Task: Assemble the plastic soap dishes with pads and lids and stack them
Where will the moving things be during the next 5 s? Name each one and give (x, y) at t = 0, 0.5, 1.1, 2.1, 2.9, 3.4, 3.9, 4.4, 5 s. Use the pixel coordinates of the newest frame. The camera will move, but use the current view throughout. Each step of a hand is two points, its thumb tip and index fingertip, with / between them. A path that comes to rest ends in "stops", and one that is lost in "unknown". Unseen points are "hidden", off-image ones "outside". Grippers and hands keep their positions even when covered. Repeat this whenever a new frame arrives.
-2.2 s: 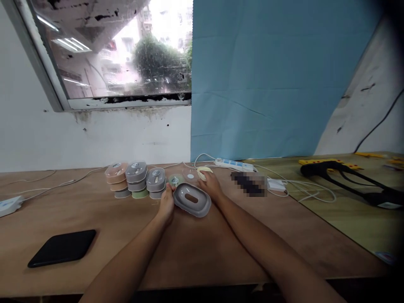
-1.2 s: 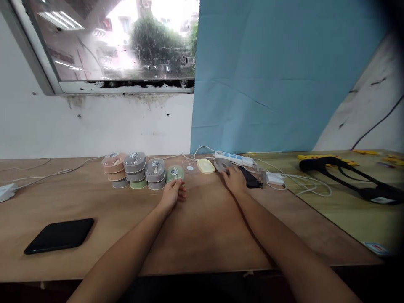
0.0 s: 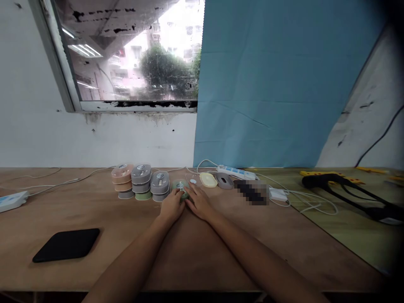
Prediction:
green soap dish base: (182, 190) (183, 196) (185, 195) (188, 202) (184, 195) (184, 195) (184, 195) (185, 186) (183, 184)
clear plastic lid: (181, 185) (183, 190) (185, 191) (185, 185) (192, 177) (191, 179) stops
left hand: (184, 201)/(186, 192) (188, 206)/(181, 189) (189, 208)/(179, 187) (185, 198)/(189, 189) (192, 204)/(188, 191) (191, 208)/(184, 194) (188, 208)/(177, 189) unknown
right hand: (188, 200)/(184, 187) (190, 203)/(186, 190) (191, 202)/(191, 189) (192, 200)/(193, 194) (202, 183)/(200, 179) (203, 184)/(200, 180) (190, 203)/(187, 198) (193, 198)/(191, 191) (192, 198)/(190, 191)

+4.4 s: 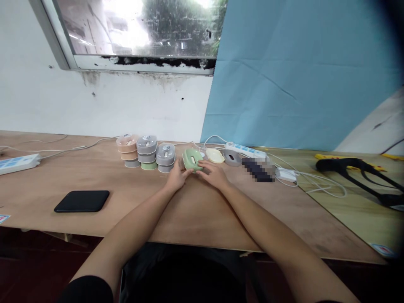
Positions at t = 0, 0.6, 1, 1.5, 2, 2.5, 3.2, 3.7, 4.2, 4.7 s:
green soap dish base: (193, 159) (191, 156) (190, 157) (197, 156) (218, 155) (234, 154) stops
cream soap dish pad: hidden hidden (185, 155) (190, 157) (199, 162) (200, 165) stops

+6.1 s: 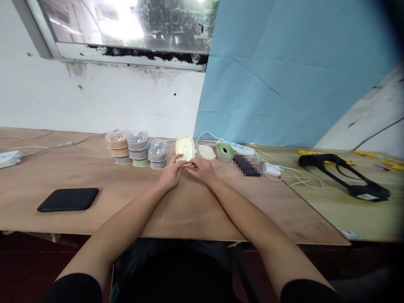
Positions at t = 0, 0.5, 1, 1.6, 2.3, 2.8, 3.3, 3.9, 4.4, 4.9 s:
cream soap dish pad: (185, 150) (209, 147) stops
gray soap dish base: (158, 152) (158, 152) (158, 152) (158, 152) (159, 152) (159, 152) (160, 152) (163, 152) (187, 165) (182, 164)
clear plastic lid: (158, 147) (158, 147) (158, 147) (158, 147) (159, 146) (159, 147) (160, 148) (164, 149) (187, 161) (182, 161)
left hand: (183, 166)/(187, 162) (184, 169)/(187, 161) (186, 171)/(188, 165) (187, 172)/(189, 167) (169, 155)/(169, 152) (165, 158)/(160, 147) (166, 158)/(161, 148) (168, 160)/(164, 151) (187, 176)/(188, 164) (185, 168)/(179, 155)
right hand: (187, 168)/(188, 163) (214, 150)/(216, 151) unknown

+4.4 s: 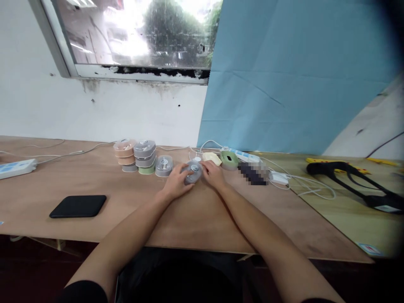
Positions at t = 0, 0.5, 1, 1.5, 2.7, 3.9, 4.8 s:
clear plastic lid: (192, 169) (186, 169) (185, 169) (194, 159) (189, 157) (195, 156) (196, 158)
left hand: (192, 184)/(193, 172) (190, 176)/(184, 163) (190, 177)/(184, 160) (191, 181)/(188, 166) (190, 187)/(191, 185) stops
right hand: (204, 167)/(199, 162) (192, 177)/(191, 166) (195, 172)/(194, 165) (200, 162)/(200, 158) (180, 166)/(181, 163) (195, 162)/(199, 163) (195, 163)/(195, 159)

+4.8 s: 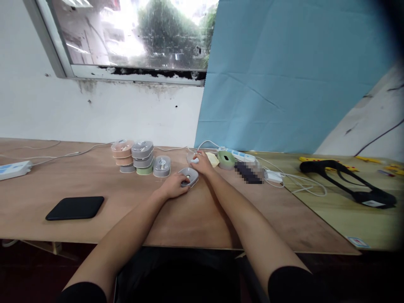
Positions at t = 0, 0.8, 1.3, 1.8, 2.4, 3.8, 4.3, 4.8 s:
left hand: (189, 188)/(190, 184) (186, 187)/(189, 176) (188, 187)/(189, 177) (192, 191)/(188, 173) (191, 190)/(189, 175) (191, 190)/(189, 177) (191, 190)/(189, 177) (191, 189)/(185, 171)

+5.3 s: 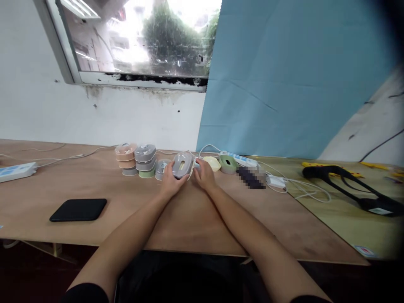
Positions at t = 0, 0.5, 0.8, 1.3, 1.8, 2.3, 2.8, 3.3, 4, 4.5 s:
gray soap dish base: (182, 165) (178, 159) (178, 158) (175, 155) (175, 157) (174, 157) (179, 159) (180, 159) (181, 161) (186, 164)
cream soap dish pad: (191, 168) (188, 178) (186, 179) (190, 174) (184, 180) (203, 162) (212, 163) stops
left hand: (187, 175)/(175, 161) (182, 171)/(172, 158) (180, 171)/(171, 158) (181, 171)/(173, 158) (180, 170)/(170, 158) (180, 170)/(170, 157) (183, 172)/(173, 159) stops
right hand: (195, 169)/(195, 159) (184, 182)/(187, 165) (184, 189)/(180, 184) (202, 171)/(201, 165) (183, 184)/(181, 173) (214, 165)/(212, 159) (222, 163)/(225, 163) (218, 166)/(222, 164) (213, 166)/(214, 163) (184, 186)/(184, 173)

